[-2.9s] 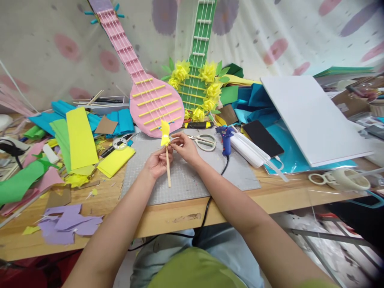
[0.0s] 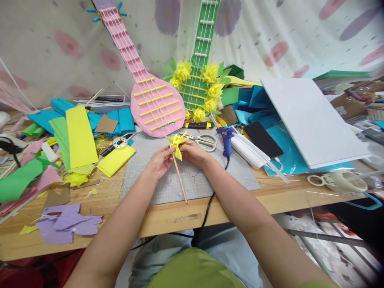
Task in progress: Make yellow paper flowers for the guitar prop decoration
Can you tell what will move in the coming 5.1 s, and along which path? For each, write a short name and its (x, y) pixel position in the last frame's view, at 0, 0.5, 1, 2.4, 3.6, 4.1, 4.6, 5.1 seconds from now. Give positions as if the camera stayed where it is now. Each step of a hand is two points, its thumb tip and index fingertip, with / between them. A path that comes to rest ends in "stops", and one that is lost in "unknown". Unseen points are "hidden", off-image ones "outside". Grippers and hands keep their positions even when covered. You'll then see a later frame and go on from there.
yellow paper flower: (176, 143) (176, 143) (178, 143) (177, 145) (158, 137) stops
thin wooden stick: (180, 178) (179, 178) (180, 177) (180, 177) (173, 154) (174, 152) (174, 151) (178, 148)
left hand: (175, 148)/(175, 146) (175, 147)/(173, 146) (175, 147)/(168, 147) (174, 146)/(173, 146) (158, 140)/(158, 141) stops
right hand: (179, 151)/(176, 148) (170, 145)/(168, 148) (171, 140)/(169, 147) (172, 142)/(173, 144) (169, 152)/(174, 156) (172, 150)/(173, 156) (172, 150)/(174, 151) (175, 146)/(176, 148)

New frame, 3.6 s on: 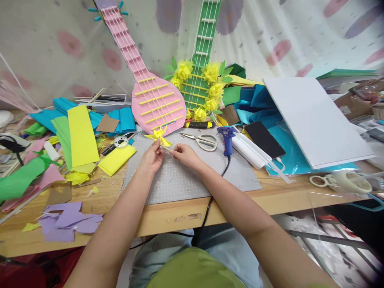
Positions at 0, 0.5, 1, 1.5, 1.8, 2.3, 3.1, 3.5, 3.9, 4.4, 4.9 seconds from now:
thin wooden stick: (174, 154) (175, 152) (175, 151) (178, 147) (178, 147) (180, 145) (181, 144) stops
left hand: (159, 139)/(159, 140) (160, 142)/(160, 141) (159, 140)/(159, 140) (159, 140)/(158, 142) (160, 142)/(159, 141) (161, 146)/(159, 143) (162, 145)/(161, 140) (164, 145)/(163, 139) (163, 147)/(164, 142) (161, 145)/(162, 142) (164, 148)/(164, 143)
right hand: (169, 151)/(174, 155) (173, 149)/(174, 155) (172, 149)/(174, 150) (175, 146)/(176, 148) (174, 147)/(176, 148) (178, 144)/(178, 147) (179, 144)/(180, 146) (179, 142)/(180, 144) (180, 143)/(180, 146) (177, 145)/(179, 146) (181, 144)/(181, 146)

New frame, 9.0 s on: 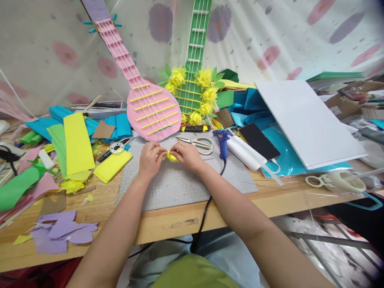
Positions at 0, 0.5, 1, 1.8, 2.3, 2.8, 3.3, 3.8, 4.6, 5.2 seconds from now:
yellow paper flower: (170, 155) (171, 155) (169, 148) (162, 145) (159, 144) (143, 141) (155, 144) (159, 145) (170, 147) (168, 144)
thin wooden stick: (182, 154) (182, 155) (193, 157) (182, 155) (177, 154) (173, 146) (175, 145) (173, 146) (175, 147) (179, 143)
left hand: (166, 152)/(166, 152) (165, 151)/(165, 151) (163, 150)/(163, 146) (161, 148)/(160, 148) (158, 146)/(157, 148) (143, 142)/(141, 142) (158, 145)/(156, 141) (163, 147)/(160, 144) (173, 155)/(165, 152) (164, 151)/(159, 148)
right hand: (171, 152)/(171, 153) (172, 151)/(169, 152) (175, 146)/(171, 147) (172, 149)/(168, 141) (169, 150)/(173, 151) (173, 148)/(177, 150) (171, 149)/(174, 151) (171, 152)/(171, 152) (176, 151)/(178, 152) (179, 149)/(180, 150)

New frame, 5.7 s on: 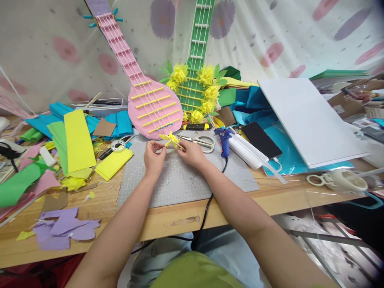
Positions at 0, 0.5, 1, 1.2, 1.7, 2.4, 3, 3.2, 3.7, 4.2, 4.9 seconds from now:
yellow paper flower: (170, 140) (171, 141) (169, 143) (169, 142) (172, 147) (171, 145) (169, 146) (169, 146) (168, 149) (171, 149) (173, 151)
left hand: (167, 148)/(159, 146) (168, 148)/(162, 145) (164, 148)/(159, 145) (164, 148)/(160, 144) (167, 148)/(160, 145) (168, 151)/(165, 146) (168, 149)/(170, 142) (168, 149)/(171, 142) (167, 151)/(170, 147) stops
right hand: (178, 149)/(178, 149) (176, 152)/(176, 152) (176, 154)/(175, 155) (179, 149)/(178, 147) (171, 151)/(170, 145) (175, 147)/(173, 145) (176, 148)/(173, 147) (175, 148)/(172, 147) (174, 151)/(171, 150) (175, 147)/(173, 148) (175, 145)/(175, 148)

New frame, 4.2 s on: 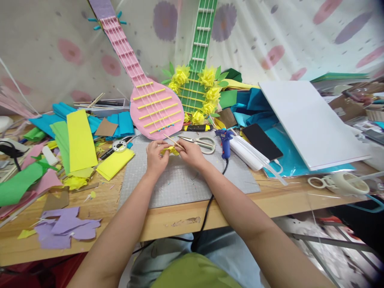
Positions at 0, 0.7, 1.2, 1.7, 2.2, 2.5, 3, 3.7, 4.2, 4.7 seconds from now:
yellow paper flower: (172, 150) (174, 151) (174, 152) (173, 151) (171, 139) (175, 138) (175, 141) (176, 141) (176, 139) (170, 139)
thin wooden stick: (177, 144) (178, 143) (178, 143) (178, 144) (179, 138) (176, 140) (178, 140) (182, 135) (176, 143) (174, 147)
left hand: (168, 150)/(172, 148) (168, 147)/(170, 148) (169, 146)/(171, 149) (168, 145)/(170, 148) (164, 138)/(162, 138) (175, 142)/(172, 140) (177, 146)/(170, 142) (174, 147)/(175, 147) (174, 141)/(175, 144) (173, 143)/(170, 143)
right hand: (176, 148)/(174, 148) (176, 146)/(176, 148) (177, 146)/(176, 148) (177, 147)/(176, 148) (180, 142)/(179, 141) (179, 144)/(178, 142) (177, 143)/(178, 142) (181, 139)/(180, 142) (177, 146)/(175, 145) (176, 148)/(175, 145)

